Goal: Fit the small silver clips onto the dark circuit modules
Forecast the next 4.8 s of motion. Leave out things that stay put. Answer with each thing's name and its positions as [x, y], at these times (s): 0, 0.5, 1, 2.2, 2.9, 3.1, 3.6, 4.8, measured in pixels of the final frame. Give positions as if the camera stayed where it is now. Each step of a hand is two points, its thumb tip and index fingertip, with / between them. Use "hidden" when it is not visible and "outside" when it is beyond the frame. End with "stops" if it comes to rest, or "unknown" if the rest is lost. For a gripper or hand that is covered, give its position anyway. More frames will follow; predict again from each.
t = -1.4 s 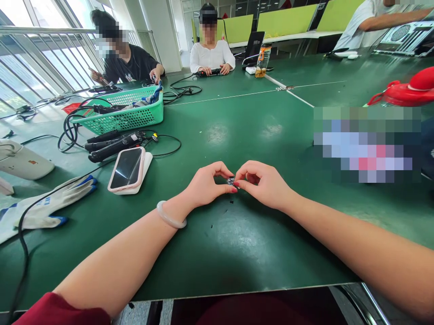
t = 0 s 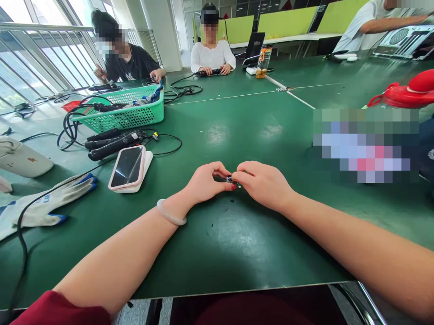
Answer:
small dark circuit module: [229, 180] [221, 163] [230, 175] [230, 171] [230, 173] [230, 173] [232, 179] [231, 174]
small silver clip: hidden hidden [237, 186] [237, 186] [237, 186] [238, 184] [240, 178] [235, 176]
left hand: [237, 188]/[228, 178] [226, 166]/[218, 163] [236, 183]/[223, 176] [235, 179]/[224, 173] [235, 179]/[225, 173] [235, 180]/[226, 173] [236, 187]/[227, 177] [235, 179]/[236, 170]
right hand: [241, 177]/[236, 181] [234, 199]/[232, 197] [240, 176]/[238, 177] [242, 175]/[235, 172] [235, 182]/[238, 187] [236, 190]/[240, 192] [245, 176]/[246, 181] [232, 181]/[238, 181]

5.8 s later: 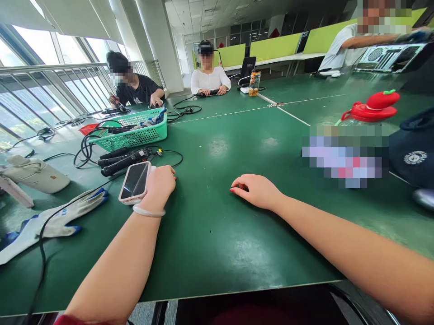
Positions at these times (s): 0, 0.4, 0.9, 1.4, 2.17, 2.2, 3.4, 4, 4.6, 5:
small dark circuit module: hidden hidden [218, 178] [216, 179] [219, 179] [219, 179] [227, 185] [216, 181] [218, 183] [224, 187]
left hand: [174, 177]/[174, 174] [178, 170]/[180, 168] [221, 179]/[224, 172] [217, 179]/[222, 175] [221, 181]/[225, 177] [221, 181]/[225, 177] [229, 192]/[234, 179] [220, 183]/[224, 178] [217, 185]/[223, 178] [227, 192]/[227, 184]
right hand: [232, 189]/[234, 192] [232, 190]/[234, 193] [230, 194]/[226, 189] [225, 195]/[222, 192] [241, 182]/[232, 180] [242, 181]/[235, 178] [231, 183]/[230, 186] [230, 191]/[228, 194] [229, 193]/[229, 197] [230, 186]/[229, 190]

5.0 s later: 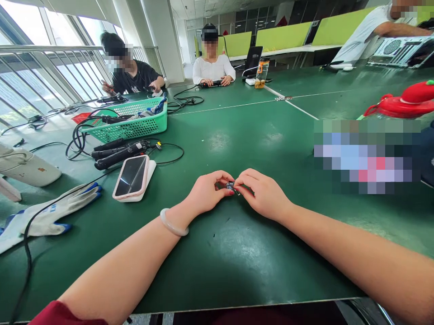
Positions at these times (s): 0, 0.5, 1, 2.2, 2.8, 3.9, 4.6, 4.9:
left hand: [233, 192]/[234, 184] [227, 186]/[227, 179] [227, 184]/[228, 179] [234, 194]/[232, 186] [228, 186]/[225, 179] [236, 188]/[227, 180] [232, 187]/[225, 179] [231, 187]/[226, 180]
right hand: [237, 186]/[236, 190] [237, 187]/[233, 188] [231, 190]/[233, 193] [236, 186]/[235, 189] [230, 195]/[227, 192] [239, 184]/[235, 182] [241, 191]/[240, 192] [237, 192]/[234, 195]

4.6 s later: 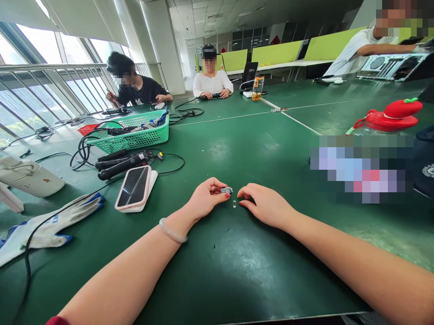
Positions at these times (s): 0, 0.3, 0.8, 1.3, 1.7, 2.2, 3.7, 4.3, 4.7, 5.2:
small dark circuit module: hidden hidden hidden hidden hidden hidden [184, 178] [219, 187] [223, 192] [228, 190]
left hand: [232, 197]/[225, 190] [231, 198]/[226, 190] [233, 200]/[228, 191] [234, 203]/[228, 194] [234, 207]/[228, 196] [234, 199]/[231, 191] [191, 179]/[194, 176] [221, 185]/[227, 185] [223, 194]/[232, 190] [228, 195]/[233, 185]
right hand: [241, 201]/[240, 202] [238, 202]/[234, 205] [242, 199]/[243, 204] [244, 194]/[244, 200] [238, 194]/[236, 199] [235, 196]/[235, 194] [238, 195]/[237, 198] [230, 205]/[226, 202] [233, 204]/[231, 207] [237, 195]/[232, 196]

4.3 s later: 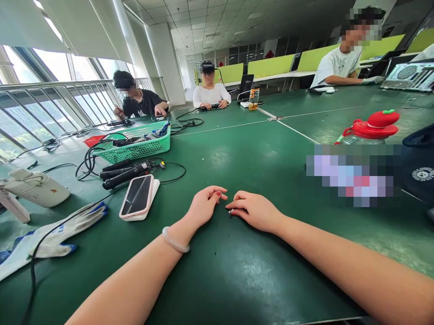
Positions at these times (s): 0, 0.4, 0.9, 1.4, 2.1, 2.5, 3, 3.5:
small dark circuit module: [219, 194] [223, 199] [227, 197] [227, 197] [232, 201] stops
left hand: [221, 192]/[226, 192] [223, 201]/[232, 197] [228, 202]/[232, 192] [229, 204]/[233, 193] [235, 209]/[236, 191] [236, 210]/[238, 188] [233, 209]/[240, 190] [232, 210]/[240, 193]
right hand: [230, 211]/[226, 209] [233, 211]/[231, 214] [236, 201]/[232, 203] [237, 202]/[231, 203] [238, 200]/[232, 200] [236, 203]/[231, 202] [234, 204]/[231, 205] [235, 203]/[235, 208]

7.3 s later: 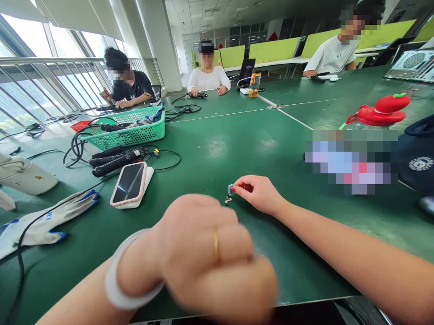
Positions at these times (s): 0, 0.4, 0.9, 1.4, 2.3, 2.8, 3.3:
small dark circuit module: [231, 190] [230, 189] [227, 190] [221, 186] [223, 189] [223, 189] [227, 193]
right hand: [232, 188]/[234, 193] [233, 188]/[233, 193] [232, 190]/[229, 194] [228, 200]/[228, 203] [233, 198]/[235, 203] [232, 200]/[232, 204] [233, 192]/[232, 197]

